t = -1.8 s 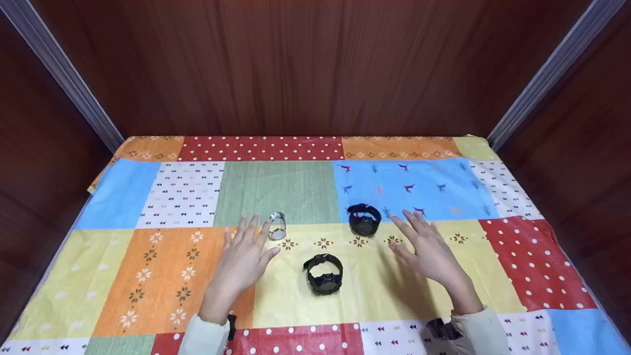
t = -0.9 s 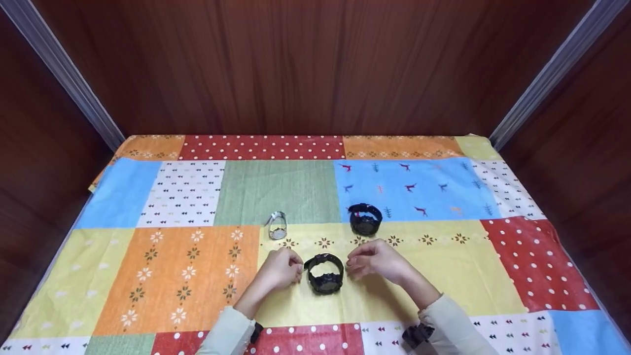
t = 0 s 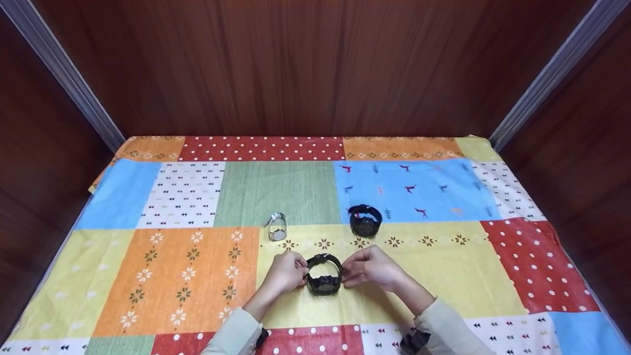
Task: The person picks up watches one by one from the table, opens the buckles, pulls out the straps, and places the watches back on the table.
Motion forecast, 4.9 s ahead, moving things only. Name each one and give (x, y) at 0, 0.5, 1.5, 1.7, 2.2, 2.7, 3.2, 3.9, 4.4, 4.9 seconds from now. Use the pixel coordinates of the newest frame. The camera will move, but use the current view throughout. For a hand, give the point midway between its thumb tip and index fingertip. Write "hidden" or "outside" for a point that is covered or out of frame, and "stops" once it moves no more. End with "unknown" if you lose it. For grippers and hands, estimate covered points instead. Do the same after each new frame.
chunky black sports watch: (324, 283) (326, 262) (333, 233) (333, 233) (335, 230) (336, 234) (334, 235) (336, 238) stops
left hand: (313, 267) (313, 247) (313, 215) (314, 215) (320, 212) (327, 222) (328, 224) (334, 224) (342, 223) (347, 221)
right hand: (349, 264) (352, 245) (359, 215) (359, 216) (361, 213) (360, 222) (354, 221) stops

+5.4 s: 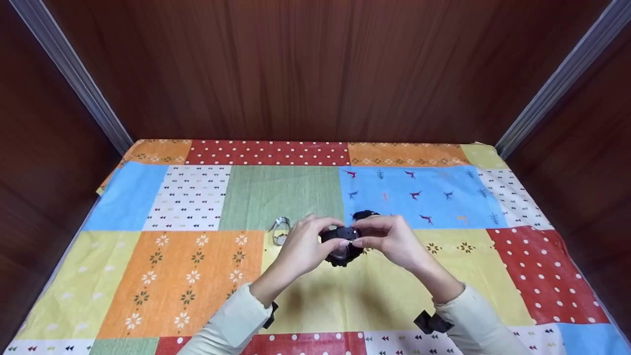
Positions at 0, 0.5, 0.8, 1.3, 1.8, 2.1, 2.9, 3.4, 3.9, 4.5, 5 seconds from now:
left hand: (350, 231) (347, 231) (344, 228) (340, 228) (339, 230) (338, 230) (340, 233) (343, 232) (342, 233) stops

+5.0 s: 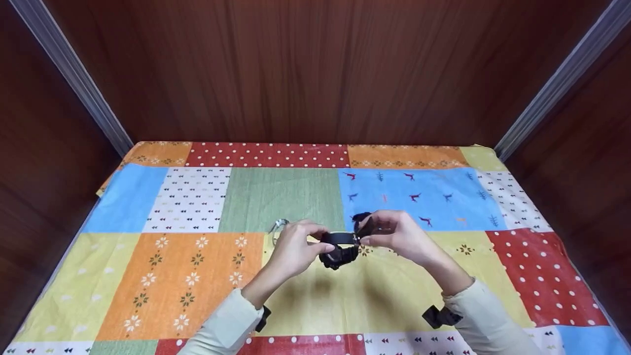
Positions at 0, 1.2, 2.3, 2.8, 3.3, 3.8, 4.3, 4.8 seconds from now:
left hand: (337, 237) (336, 237) (350, 230) stops

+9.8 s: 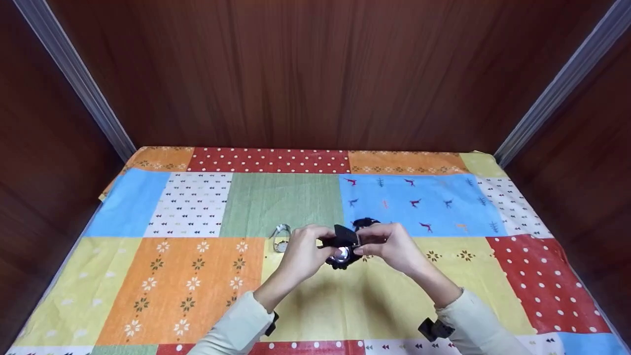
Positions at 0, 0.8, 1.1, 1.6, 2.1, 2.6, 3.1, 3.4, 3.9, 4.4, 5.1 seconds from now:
left hand: (346, 241) (345, 245) (343, 244) (342, 241) (338, 241) (341, 239) (337, 237) (337, 237) (335, 238) stops
right hand: (357, 242) (359, 241) (358, 242) (358, 239) (356, 239) (360, 239) (364, 238) (368, 236) (370, 236) stops

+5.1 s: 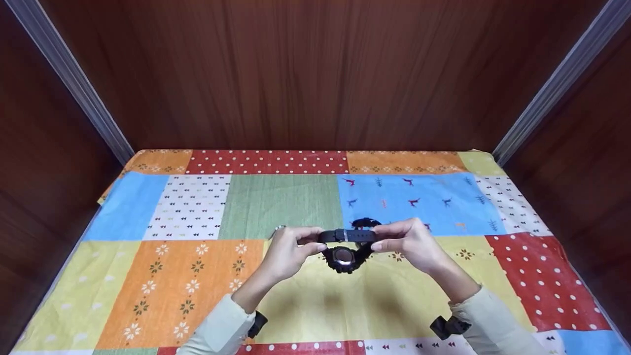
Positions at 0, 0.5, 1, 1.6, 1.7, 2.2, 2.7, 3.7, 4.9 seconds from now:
chunky black sports watch: (344, 255) (342, 245) (341, 249) (336, 244) (333, 245) (326, 253) (323, 254) (319, 237) (319, 237)
left hand: (331, 238) (320, 232) (321, 235) (321, 221) (320, 221) (314, 229) (314, 230) (314, 223) (355, 229)
right hand: (373, 237) (381, 230) (376, 233) (366, 221) (362, 221) (349, 227) (346, 230) (373, 222) (396, 230)

